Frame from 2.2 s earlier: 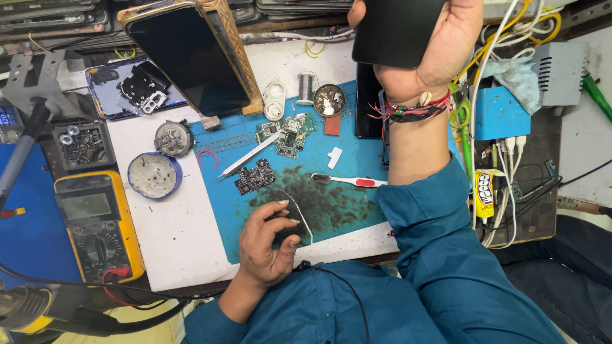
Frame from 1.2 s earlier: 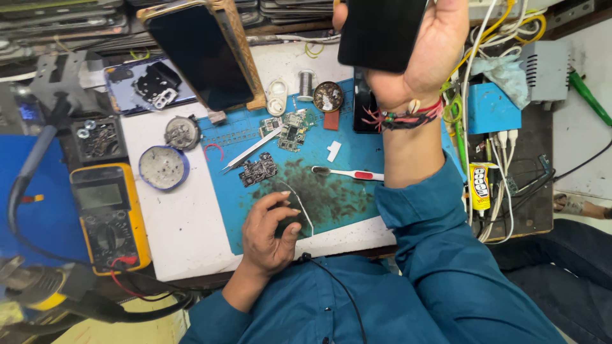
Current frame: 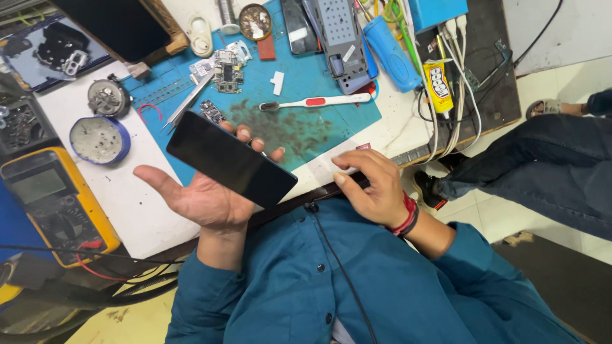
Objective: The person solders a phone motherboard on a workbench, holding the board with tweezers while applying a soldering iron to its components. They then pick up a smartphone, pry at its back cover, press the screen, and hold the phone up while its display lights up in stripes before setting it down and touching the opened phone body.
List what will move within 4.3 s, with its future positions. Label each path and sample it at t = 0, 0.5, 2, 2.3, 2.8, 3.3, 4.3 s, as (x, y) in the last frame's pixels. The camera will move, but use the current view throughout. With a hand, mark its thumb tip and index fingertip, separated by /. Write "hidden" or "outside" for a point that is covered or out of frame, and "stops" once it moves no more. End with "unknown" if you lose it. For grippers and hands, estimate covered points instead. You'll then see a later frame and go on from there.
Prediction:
black smartphone with open back: (231, 159) (256, 162) (223, 135) (209, 136) (211, 139) (240, 153) (295, 190)
white charging cable: (427, 86) (437, 97) (336, 155) (318, 112) stops
left hand: (136, 175)/(226, 135) (190, 169)/(263, 130) (131, 144)/(205, 88) (111, 163)/(185, 101) (115, 179)/(189, 109) (160, 195)/(241, 117) (261, 209)/(263, 197)
right hand: (338, 175)/(339, 161) (440, 128)/(451, 125) (558, 149)/(554, 122) (295, 167)/(288, 169) (298, 167)/(290, 175) (293, 183)/(287, 163) (330, 155)/(329, 138)

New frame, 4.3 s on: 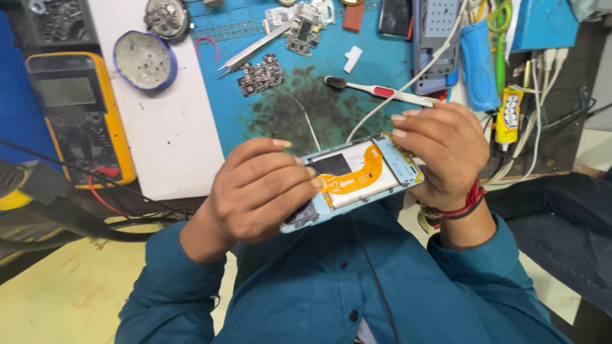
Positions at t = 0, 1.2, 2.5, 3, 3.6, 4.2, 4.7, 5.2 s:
black smartphone with open back: (346, 180) (336, 125) (322, 126) (327, 120) (323, 100) (329, 113) (334, 124) (336, 127)
white charging cable: (378, 107) (384, 103) (415, 82) (410, 85) (411, 85) (390, 101) stops
left hand: (306, 189)/(314, 179) (307, 135)/(302, 121) (297, 130)/(289, 119) (301, 125)/(296, 107) (298, 106)/(302, 86) (311, 107)/(319, 95) (318, 114)/(325, 111) (321, 120)/(327, 101)
right hand: (388, 154)/(397, 137) (364, 141)/(372, 131) (357, 138)/(365, 120) (361, 140)/(368, 119) (360, 144)/(357, 108) (336, 173)/(334, 148) (336, 187)/(333, 161) (340, 175)/(333, 155)

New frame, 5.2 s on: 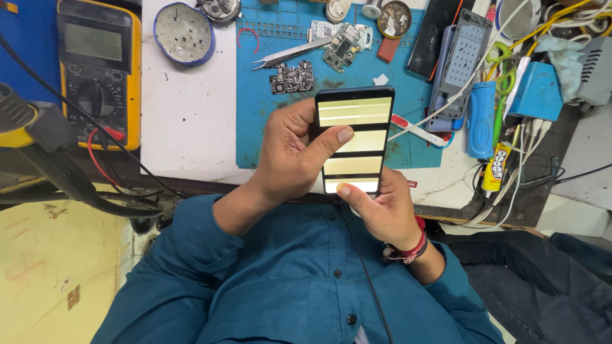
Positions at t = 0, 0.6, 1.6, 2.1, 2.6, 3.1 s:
black smartphone with open back: (354, 142) (352, 140) (350, 152) (352, 155) (341, 140) (313, 127)
white charging cable: (406, 130) (406, 131) (404, 133) (404, 134) (399, 138) (402, 146)
left hand: (347, 132)/(356, 116) (343, 129)/(353, 112) (296, 101)/(326, 88) (293, 101)/(325, 89) (293, 100)/(313, 75) (273, 101)/(273, 75)
right hand: (344, 189)/(340, 168) (343, 188)/(340, 169) (368, 202)/(357, 181) (372, 208)/(361, 186) (412, 165)/(355, 163) (365, 172)/(362, 156)

